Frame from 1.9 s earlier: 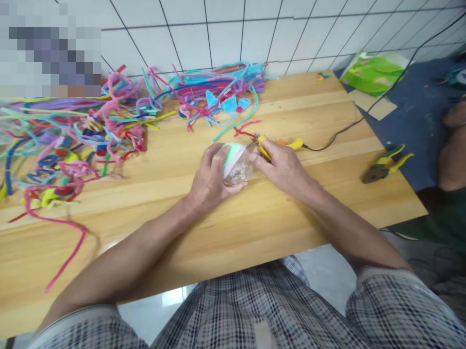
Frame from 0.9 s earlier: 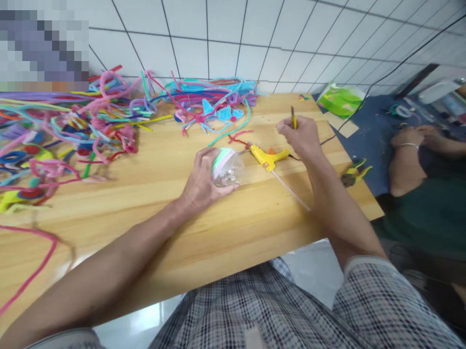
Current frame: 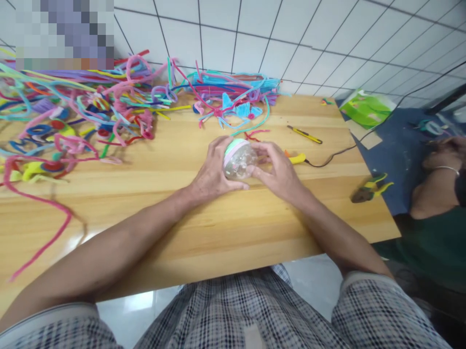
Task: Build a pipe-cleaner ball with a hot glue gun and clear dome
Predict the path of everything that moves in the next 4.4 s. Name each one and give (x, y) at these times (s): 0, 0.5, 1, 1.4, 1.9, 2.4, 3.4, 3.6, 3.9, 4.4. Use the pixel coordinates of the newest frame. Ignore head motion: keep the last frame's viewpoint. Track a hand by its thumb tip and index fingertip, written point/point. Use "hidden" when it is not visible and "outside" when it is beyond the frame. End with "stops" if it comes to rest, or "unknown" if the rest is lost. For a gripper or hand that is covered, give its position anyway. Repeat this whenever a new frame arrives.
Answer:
clear plastic ball wrapped with green and pink pipe cleaners: (240, 160) (235, 154) (235, 154) (235, 151) (237, 156) (236, 157) (231, 157) stops
yellow hot glue gun: (290, 158) (290, 158) (290, 158) (290, 158) (290, 158) (290, 158) (276, 156) (275, 156) (278, 160) (278, 160)
left hand: (249, 190)/(234, 140) (236, 164)/(228, 138) (222, 151)/(226, 133) (245, 178)/(227, 132) (246, 185)/(232, 137) (243, 183)/(232, 139) (239, 173)/(226, 137) (238, 176)/(225, 137) stops
right hand: (244, 169)/(247, 149) (253, 163)/(251, 155) (247, 168)/(251, 160) (246, 164)/(250, 156) (247, 167)/(251, 152) (253, 163)/(247, 157) (272, 162)/(276, 154) (269, 161)/(275, 153) (291, 157)/(292, 147) (290, 165)/(277, 154)

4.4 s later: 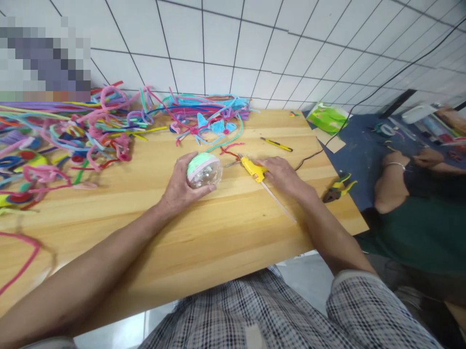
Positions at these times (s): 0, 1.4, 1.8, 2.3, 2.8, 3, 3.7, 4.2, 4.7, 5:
yellow hot glue gun: (254, 170) (267, 160) (289, 139) stops
left hand: (214, 188)/(196, 154) (213, 186)/(196, 153) (213, 185)/(197, 153) (214, 186)/(196, 152) (215, 187)/(197, 153) (215, 187)/(198, 153) (217, 188)/(200, 152) (216, 191)/(200, 152) (205, 178)/(202, 151) (206, 182)/(203, 151)
right hand: (266, 174)/(253, 164) (278, 171)/(270, 160) (290, 148)/(286, 150) (289, 150)/(290, 153) (290, 156)/(298, 154) (281, 161)/(286, 168) (231, 140)/(235, 136) (219, 170)/(215, 151) (217, 176)/(215, 152) (218, 176)/(215, 152)

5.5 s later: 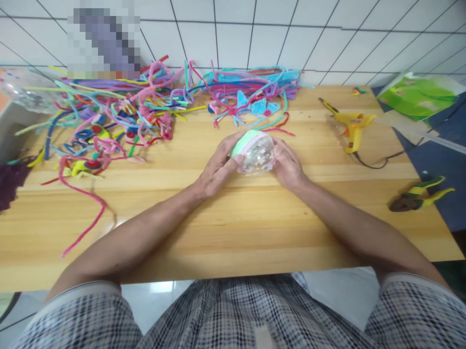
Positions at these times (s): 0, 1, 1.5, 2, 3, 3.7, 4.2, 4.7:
clear plastic ball wrapped with green and pink pipe cleaners: (253, 152) (246, 149) (247, 148) (246, 144) (244, 154) stops
left hand: (241, 158)/(243, 133) (219, 139)/(236, 133) unknown
right hand: (272, 146)/(257, 138) (266, 150)/(253, 137) (268, 146)/(255, 139) (266, 148)/(257, 133) (256, 164)/(251, 139) (258, 163)/(253, 138) (345, 153)/(355, 154) (342, 127)/(343, 131)

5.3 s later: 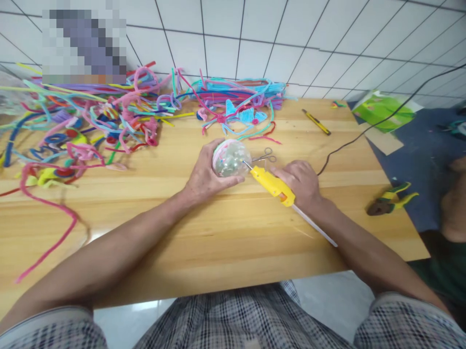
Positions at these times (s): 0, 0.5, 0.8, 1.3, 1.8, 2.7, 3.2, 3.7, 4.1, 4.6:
right hand: (275, 191)/(267, 169) (273, 180)/(268, 163) (270, 188)/(263, 171) (271, 190)/(264, 170) (270, 189)/(264, 170) (270, 189)/(262, 171) (269, 191)/(261, 173) (269, 190)/(262, 174) (270, 184)/(264, 171) (267, 192)/(260, 174)

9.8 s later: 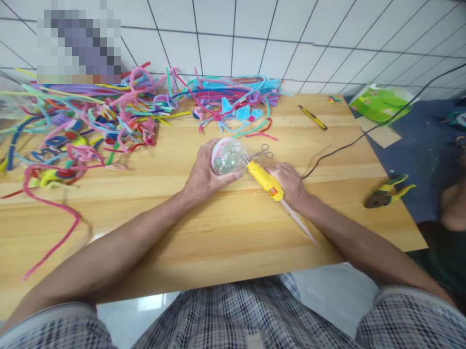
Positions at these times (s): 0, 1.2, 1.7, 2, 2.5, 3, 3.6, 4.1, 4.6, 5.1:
yellow hot glue gun: (265, 180) (265, 184) (266, 182) (267, 179) (264, 184) (267, 182) (266, 183) (310, 133) stops
left hand: (240, 175)/(223, 142) (240, 177)/(223, 141) (239, 176)/(222, 141) (239, 177)/(222, 141) (239, 177)/(223, 141) (239, 176)/(222, 141) (239, 175)/(222, 140) (240, 180)/(223, 142) (240, 181)/(223, 142) (243, 185)/(226, 144)
right hand: (265, 184)/(259, 172) (266, 188)/(258, 171) (267, 186)/(259, 172) (268, 182)/(260, 170) (267, 188)/(260, 173) (268, 183)/(261, 173) (267, 187)/(259, 175) (298, 145)/(300, 141) (306, 142)/(313, 139) (256, 168)/(258, 171)

